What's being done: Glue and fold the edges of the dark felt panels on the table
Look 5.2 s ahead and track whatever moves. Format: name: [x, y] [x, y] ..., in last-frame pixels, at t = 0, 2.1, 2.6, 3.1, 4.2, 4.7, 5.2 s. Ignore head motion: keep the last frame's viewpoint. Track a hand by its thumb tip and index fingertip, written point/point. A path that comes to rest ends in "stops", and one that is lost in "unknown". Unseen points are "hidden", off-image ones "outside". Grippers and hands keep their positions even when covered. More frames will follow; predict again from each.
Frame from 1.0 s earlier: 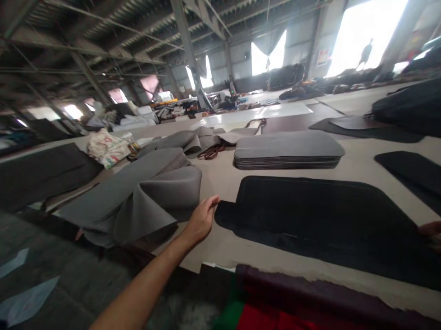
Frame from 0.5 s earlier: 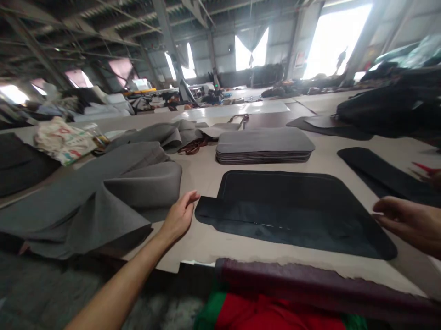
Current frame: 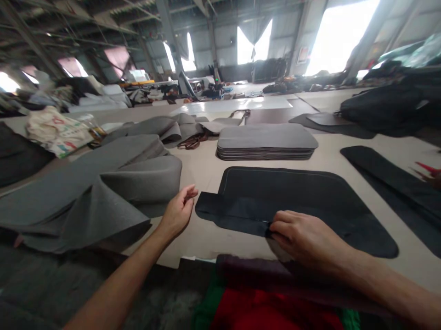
black fabric strip: [269, 223] hidden hidden hidden outside outside outside
left hand: [192, 199]/[195, 187] [221, 208]/[222, 203] [232, 212]/[233, 199] [232, 209]/[230, 200] [230, 203]/[230, 196] [234, 217]/[240, 200] [228, 219]/[233, 208]

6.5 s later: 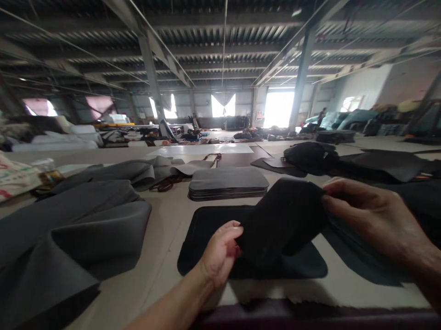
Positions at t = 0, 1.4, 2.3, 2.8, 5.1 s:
black fabric strip: [284, 218] [247, 187] [291, 172] [281, 158] [278, 187]
left hand: [245, 229]/[241, 227] [203, 165]/[199, 165] [265, 176]/[260, 177] [272, 171]/[269, 175] unknown

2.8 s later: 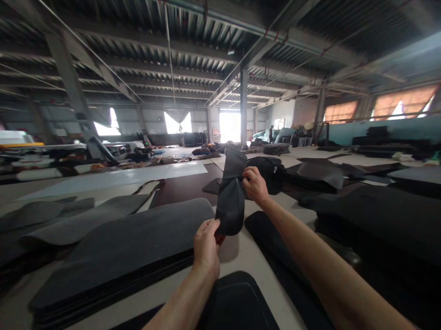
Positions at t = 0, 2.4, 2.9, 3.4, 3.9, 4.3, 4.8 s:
black fabric strip: [232, 191] [236, 233] stops
glue bottle with red nozzle: hidden [329, 248] [312, 300] outside hidden hidden hidden
right hand: [246, 178]/[242, 177] [330, 260]/[337, 242] unknown

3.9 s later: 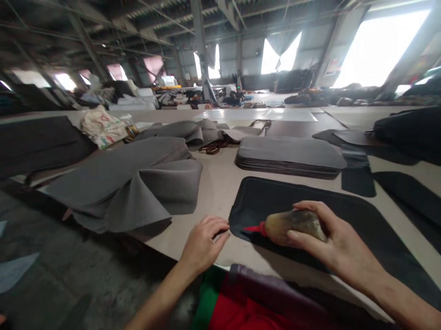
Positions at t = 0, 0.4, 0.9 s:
glue bottle with red nozzle: [289, 227] [273, 223] [270, 221]
right hand: [288, 228]/[292, 211] [271, 225]/[276, 209] [266, 222]/[266, 208]

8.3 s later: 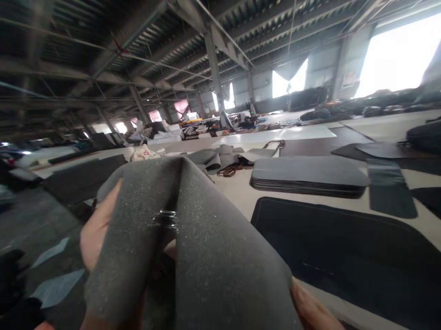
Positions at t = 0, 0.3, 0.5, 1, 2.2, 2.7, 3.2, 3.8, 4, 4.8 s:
grey felt panel: hidden hidden [255, 252] [188, 225] [256, 197] [248, 160] [295, 204] [317, 237] [315, 237] [310, 237]

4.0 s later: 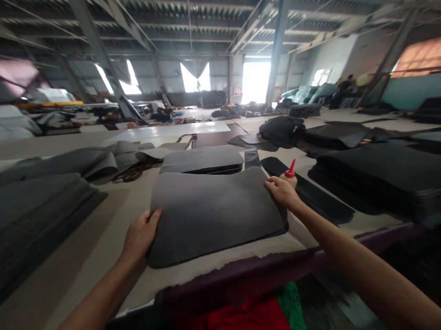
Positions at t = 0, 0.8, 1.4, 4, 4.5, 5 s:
grey felt panel: [215, 214] [214, 215] [213, 217] [228, 217] [222, 218] [223, 218]
left hand: [161, 210]/[162, 216] [165, 210]/[162, 218] [167, 211]/[162, 215] [170, 214]/[173, 212] [215, 212]/[209, 198] [187, 214]/[180, 202]
right hand: [265, 182]/[266, 187] [265, 190]/[264, 193] [264, 191]/[265, 193] [261, 197]/[259, 194] [231, 199]/[238, 187] [259, 204]/[253, 202]

